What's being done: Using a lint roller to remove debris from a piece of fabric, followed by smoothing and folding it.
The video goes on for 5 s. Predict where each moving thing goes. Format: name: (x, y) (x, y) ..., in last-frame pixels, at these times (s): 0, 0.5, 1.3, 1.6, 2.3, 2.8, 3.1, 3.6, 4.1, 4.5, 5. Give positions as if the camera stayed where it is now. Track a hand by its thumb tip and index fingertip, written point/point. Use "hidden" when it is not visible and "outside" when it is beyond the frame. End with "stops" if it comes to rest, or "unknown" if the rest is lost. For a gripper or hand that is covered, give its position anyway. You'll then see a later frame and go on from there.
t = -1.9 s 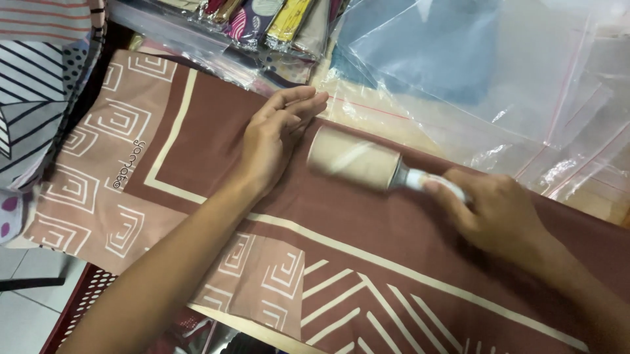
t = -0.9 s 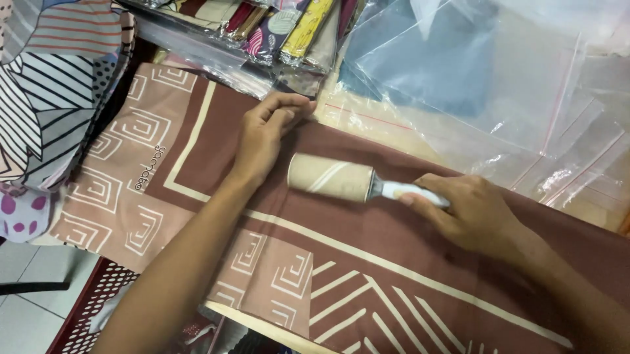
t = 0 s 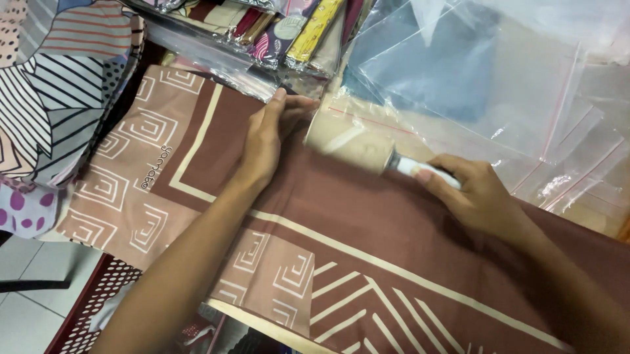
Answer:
lint roller with white handle: (363, 148) (372, 138) (371, 146) (384, 184) (368, 144) (323, 237) (292, 305) (292, 310) (337, 221) (306, 288) (301, 281)
left hand: (277, 94)/(310, 105) (275, 93)/(310, 104) (283, 96)/(317, 107) (289, 98)/(317, 108) (294, 93)/(323, 103) (290, 96)/(316, 109) (293, 96)/(316, 110) (296, 99)/(316, 111) (307, 137)/(307, 133) (286, 155)/(293, 123) (283, 151)/(286, 119)
right hand: (423, 177)/(417, 171) (432, 171)/(431, 161) (427, 177)/(432, 166) (453, 195)/(448, 193) (415, 181)/(434, 185) (382, 282)/(392, 268) (371, 324)/(382, 308) (361, 325)/(374, 314) (392, 261)/(403, 254) (384, 311)/(395, 292) (369, 309)/(378, 290)

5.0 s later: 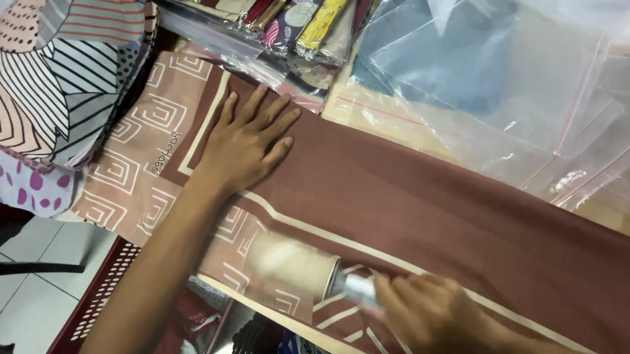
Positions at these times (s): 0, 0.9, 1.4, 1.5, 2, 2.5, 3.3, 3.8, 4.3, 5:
lint roller with white handle: (306, 269) (319, 222) (370, 106) (358, 117) (351, 122) (358, 102) (339, 140) (292, 264) (280, 312) (277, 289)
left hand: (291, 141)/(295, 109) (270, 128)/(278, 107) (274, 134)/(264, 97) (273, 133)/(264, 96) (271, 132)/(267, 100) (269, 130)/(267, 98) stops
right hand: (372, 300)/(382, 280) (389, 252)/(400, 239) (414, 146)/(428, 127) (409, 160)/(422, 147) (399, 164)/(415, 152) (400, 144)/(419, 132) (385, 182)/(401, 162) (369, 288)/(376, 266) (349, 337)/(361, 307) (353, 307)/(364, 290)

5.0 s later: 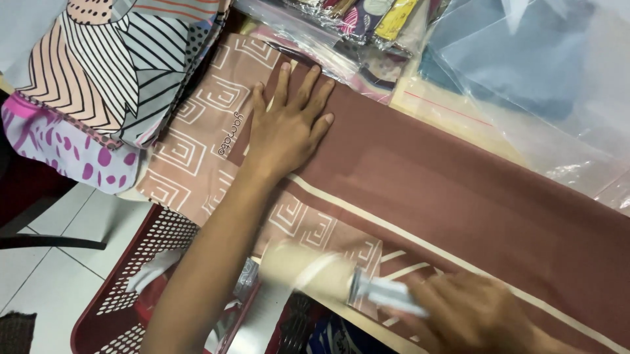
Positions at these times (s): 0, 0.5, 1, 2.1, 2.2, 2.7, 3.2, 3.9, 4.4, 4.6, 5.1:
lint roller with white handle: (323, 276) (313, 309) (364, 190) (379, 168) (378, 164) (367, 160) (374, 145) (406, 119) (388, 113) (359, 131) (297, 110)
left hand: (330, 119)/(326, 81) (329, 118)/(326, 80) (317, 105)/(311, 71) (300, 109)/(307, 73) (299, 109)/(308, 72) (300, 111)/(309, 73) (299, 111)/(308, 73) (304, 97)/(308, 78) (380, 171)/(373, 152) (344, 172)/(325, 156) (292, 143)/(263, 151)
right hand: (402, 304)/(412, 289) (383, 323)/(398, 303) (433, 216)/(452, 231) (448, 203)/(454, 191) (441, 194)/(448, 180) (430, 193)/(437, 175) (430, 185)/(441, 166) (449, 176)/(428, 190) (398, 215)/(378, 197) (459, 138)/(434, 135) (462, 141)/(449, 137)

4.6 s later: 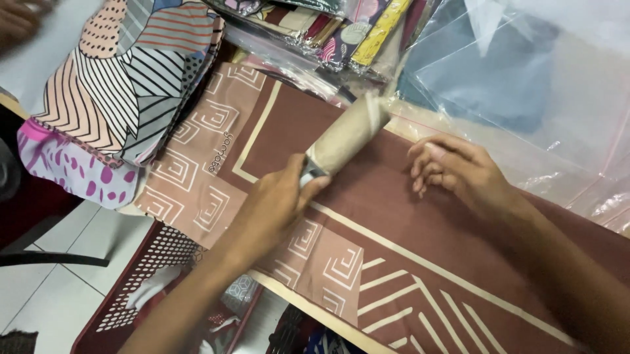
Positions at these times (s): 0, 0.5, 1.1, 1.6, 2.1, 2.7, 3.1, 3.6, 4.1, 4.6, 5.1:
lint roller with white handle: (339, 145) (284, 129) (263, 119) (263, 130) (198, 103) (220, 122) (202, 108) (229, 120) (200, 102) (207, 97) (209, 149)
left hand: (326, 182)/(311, 169) (280, 159)/(255, 168) (247, 154)/(235, 137) (246, 168)/(233, 150) (188, 136)/(178, 138) (199, 154)/(190, 139) (196, 139)/(183, 143) (218, 155)/(208, 153) (193, 132)/(186, 140) (197, 125)/(190, 136) (184, 179)/(172, 173)
right hand: (434, 147)/(412, 145) (440, 149)/(427, 146) (442, 152)/(430, 148) (442, 152)/(430, 148) (445, 158)/(433, 149) (444, 159)/(433, 151) (441, 155)/(428, 151) stops

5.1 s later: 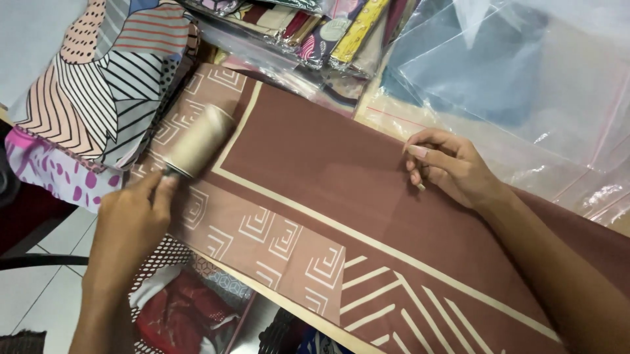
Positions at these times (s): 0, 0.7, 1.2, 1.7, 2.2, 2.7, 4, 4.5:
lint roller with white handle: (193, 150) (229, 152) (201, 142) (167, 133) (182, 187) (155, 198) (115, 225) (244, 266)
left hand: (168, 181)/(156, 175) (209, 184)/(206, 185) (178, 178)/(177, 172) (148, 166)/(148, 169) (156, 227)/(155, 214) (135, 241)/(138, 238) (101, 266)/(95, 283) (217, 314)/(212, 320)

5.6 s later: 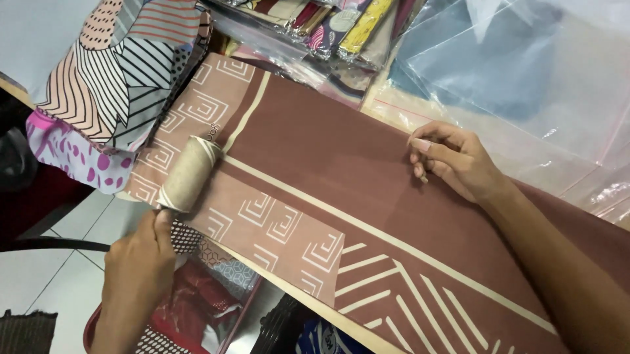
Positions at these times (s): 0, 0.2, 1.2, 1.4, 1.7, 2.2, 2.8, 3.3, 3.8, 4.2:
lint roller with white handle: (185, 184) (164, 177) (163, 137) (209, 133) (169, 109) (207, 103) (229, 101) (213, 94) (183, 98) (224, 130)
left hand: (164, 220)/(159, 224) (144, 210)/(146, 219) (140, 167)/(143, 188) (181, 158)/(186, 176) (148, 131)/(148, 149) (179, 123)/(182, 139) (200, 118)/(200, 140) (187, 116)/(191, 129) (164, 120)/(159, 138) (199, 147)/(196, 170)

